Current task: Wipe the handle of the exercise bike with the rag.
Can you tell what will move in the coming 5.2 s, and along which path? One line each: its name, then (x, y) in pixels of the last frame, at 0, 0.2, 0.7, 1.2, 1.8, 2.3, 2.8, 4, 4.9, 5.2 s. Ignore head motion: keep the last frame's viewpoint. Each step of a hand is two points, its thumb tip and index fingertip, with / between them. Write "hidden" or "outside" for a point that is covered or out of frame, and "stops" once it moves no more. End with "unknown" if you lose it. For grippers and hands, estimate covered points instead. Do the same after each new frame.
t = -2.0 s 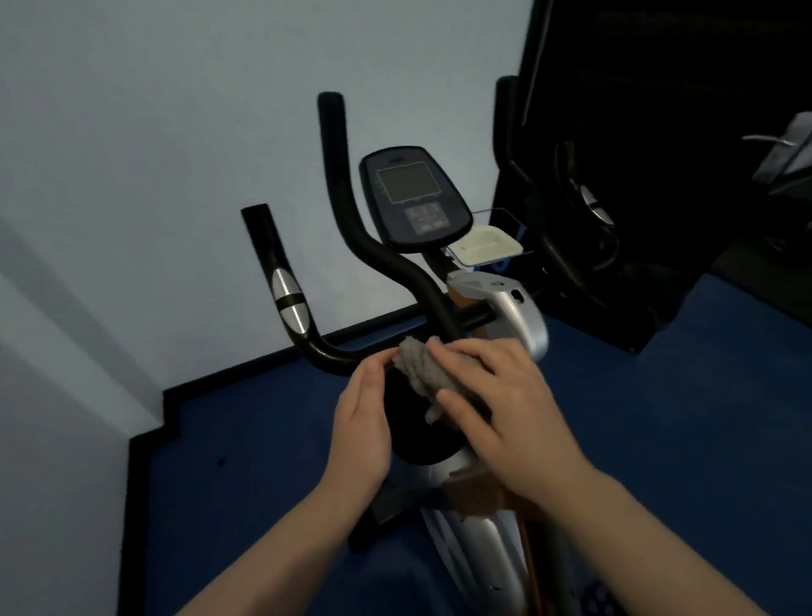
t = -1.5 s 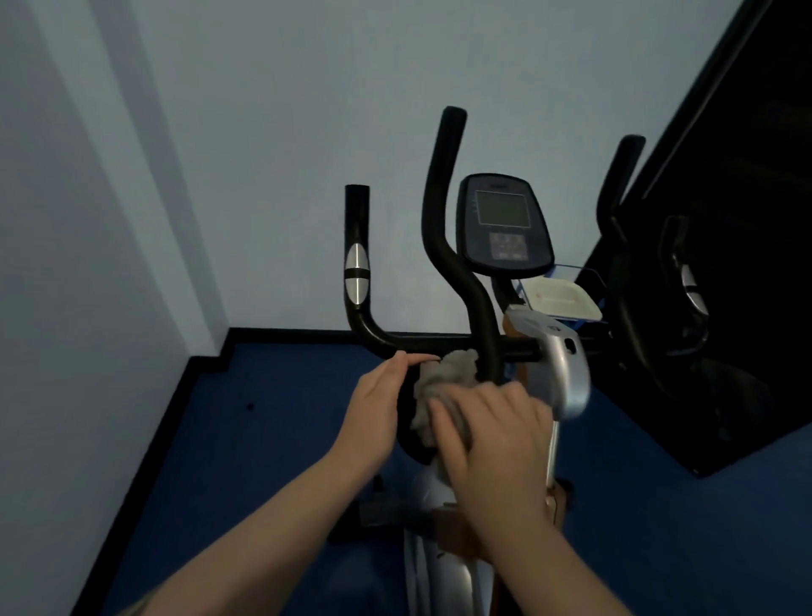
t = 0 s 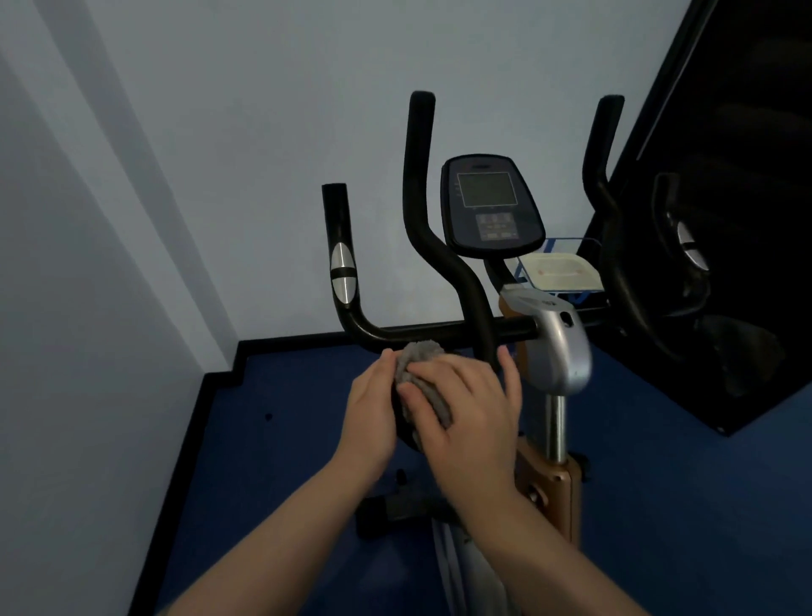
gray cleaning rag: (425, 380) (424, 394) (431, 381) (426, 386) (480, 357) (498, 319) (509, 316) (439, 324) (373, 334) (366, 330)
left hand: (389, 350)/(430, 361) (387, 348)/(431, 353) (390, 351)/(432, 362) (392, 362)/(429, 351) (421, 324)/(455, 353) (410, 329)/(447, 356) (466, 323)/(479, 325) (363, 303)/(381, 285) (345, 293)/(365, 272) (341, 265)/(365, 247)
right hand: (411, 382)/(413, 372) (415, 403)/(415, 394) (424, 388)/(425, 386) (421, 386)/(419, 383) (454, 354)/(464, 347) (479, 329)/(484, 317) (505, 333)/(495, 312) (446, 333)/(413, 308) (360, 331)/(361, 293) (353, 312)/(364, 295)

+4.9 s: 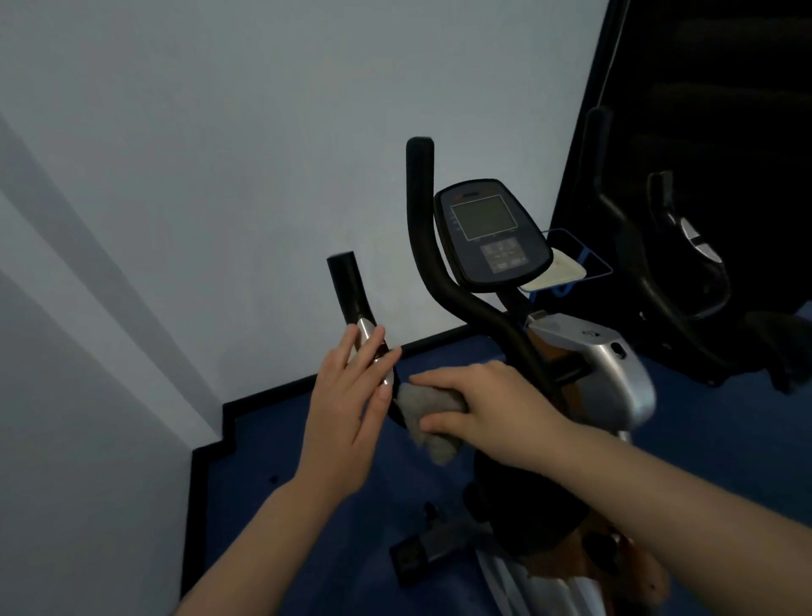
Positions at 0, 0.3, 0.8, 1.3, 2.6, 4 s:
gray cleaning rag: (429, 419) (419, 416) (428, 419) (414, 410) (429, 415) (362, 299)
left hand: (385, 379)/(398, 346) (374, 349)/(391, 318) (369, 344)/(394, 321) (373, 345)/(395, 318) (373, 352)/(368, 303) (332, 292)/(339, 251)
right hand: (414, 420)/(400, 373) (401, 399)/(403, 373) (405, 404)/(417, 400) (392, 401)/(410, 389) (395, 401)/(415, 409) (337, 284)/(336, 271)

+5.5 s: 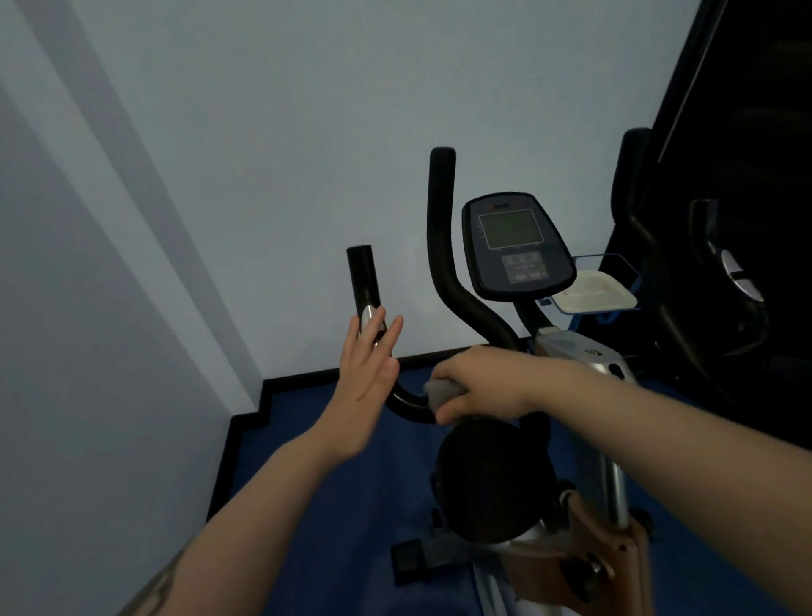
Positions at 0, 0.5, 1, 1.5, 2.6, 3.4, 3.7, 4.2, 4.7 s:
gray cleaning rag: (444, 398) (418, 396) (468, 391) (545, 362) (536, 392) (550, 410) (563, 387) (464, 371) (417, 377)
left hand: (394, 334)/(394, 304) (394, 360)/(400, 316) (386, 361)/(397, 322) (471, 376)/(477, 354) (461, 379)/(477, 369) (465, 381)/(483, 373) (471, 375)/(490, 363) (445, 357)/(427, 346) (382, 327)/(388, 336)
right hand: (431, 422)/(434, 399) (388, 413)/(408, 403) (457, 418)/(439, 387) (533, 355)/(518, 364) (544, 404)/(523, 366) (531, 405)/(530, 381) (549, 358)/(542, 350) (460, 314)/(450, 326) (419, 357)/(417, 339)

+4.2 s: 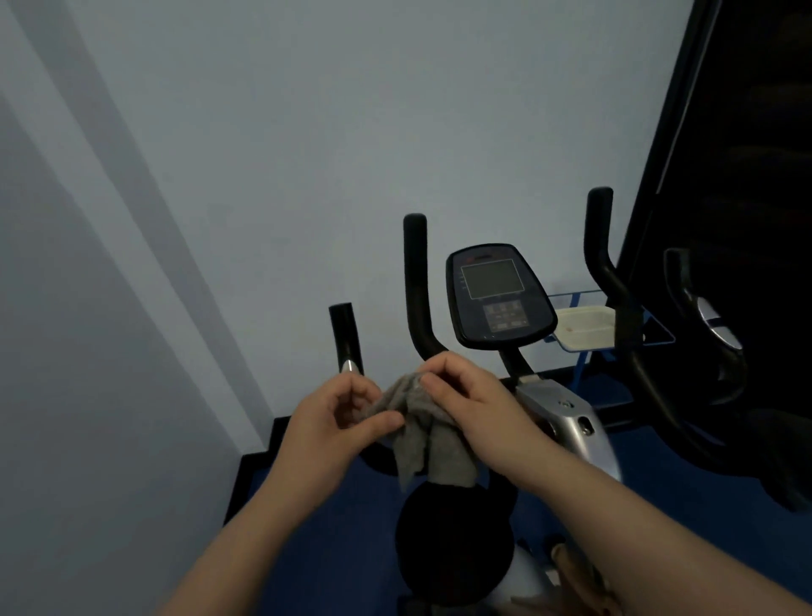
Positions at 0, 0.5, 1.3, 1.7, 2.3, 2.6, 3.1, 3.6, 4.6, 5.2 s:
gray cleaning rag: (421, 431) (380, 435) (358, 390) (332, 431) (282, 432) (311, 427) (489, 409) (478, 425) (521, 454) (581, 440)
left hand: (401, 418)/(388, 406) (344, 390)/(353, 396) (308, 342)/(313, 352) (313, 409)/(304, 386) (273, 414)/(280, 400) (335, 446)/(334, 417) (450, 385)/(452, 382) (448, 411)/(461, 410) (421, 424)/(436, 417) (452, 429)/(453, 408)
right hand: (419, 375)/(409, 387) (383, 415)/(383, 397) (354, 340)/(344, 328) (310, 401)/(310, 364) (309, 365)/(312, 365) (316, 385)/(314, 380) (499, 350)/(490, 335) (470, 421)/(487, 389) (544, 455)/(526, 434) (589, 446)/(588, 401)

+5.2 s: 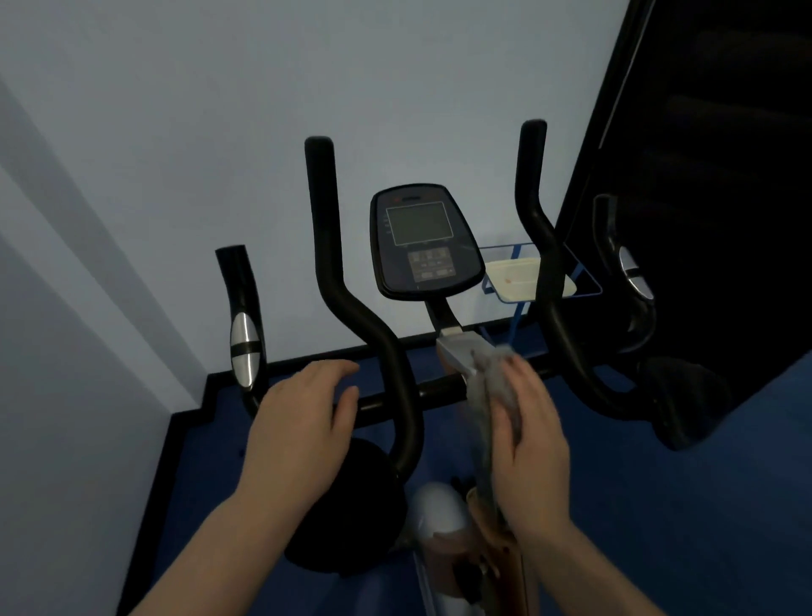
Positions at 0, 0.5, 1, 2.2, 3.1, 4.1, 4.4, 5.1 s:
gray cleaning rag: (491, 394) (454, 338) (449, 345) (452, 349) (411, 351) (282, 415) (278, 415) (316, 415)
left hand: (355, 387)/(360, 364) (410, 372)/(405, 319) (406, 375)/(404, 320) (404, 378)/(406, 325) (260, 392)/(281, 349) (239, 366)/(261, 323) (242, 357)/(262, 307) (251, 345)/(286, 316)
right hand: (497, 399)/(501, 354) (448, 326)/(446, 344) (450, 344)/(447, 340) (451, 370)/(444, 356) (409, 338)/(389, 307) (246, 405)/(275, 398) (237, 401)/(272, 408) (305, 441)/(314, 408)

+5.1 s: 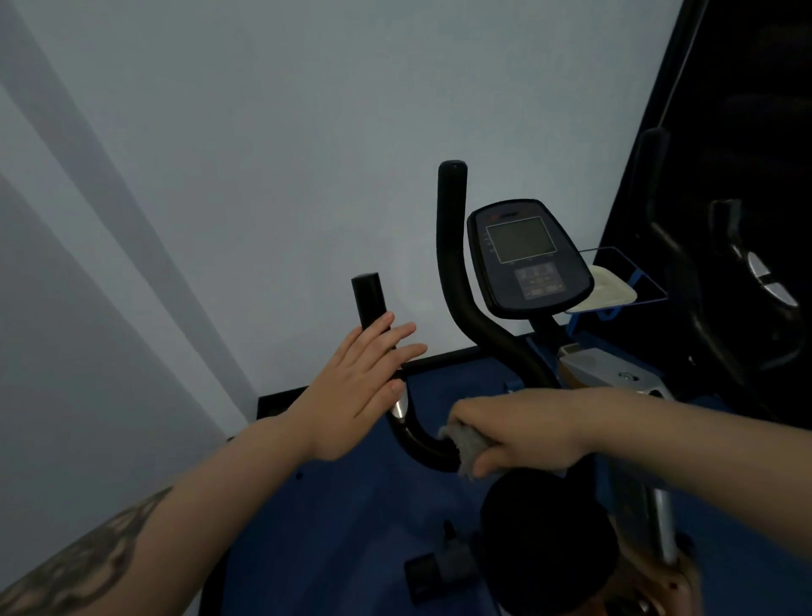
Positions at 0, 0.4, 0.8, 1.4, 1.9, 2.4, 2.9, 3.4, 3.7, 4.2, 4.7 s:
gray cleaning rag: (467, 446) (457, 448) (424, 441) (382, 357) (374, 311) (377, 344) (434, 447) (447, 452) (439, 444) (480, 409) (556, 490)
left hand: (399, 375)/(421, 343) (399, 374)/(419, 343) (408, 381)/(371, 270) (359, 296)/(383, 263) (358, 287)/(387, 264) (361, 282)/(386, 266) (375, 322)/(351, 274) (394, 390)/(371, 342) (394, 410)/(375, 362) (453, 483)/(440, 445) (470, 495)/(495, 550)
right hand: (466, 475)/(459, 438) (443, 468)/(454, 441) (396, 418)/(422, 425) (371, 333)/(377, 330) (375, 282)/(367, 295) (358, 328)/(365, 320) (415, 460)/(426, 436) (440, 476)/(442, 449) (436, 471)/(433, 447) (452, 395)/(450, 395) (557, 499)/(541, 465)

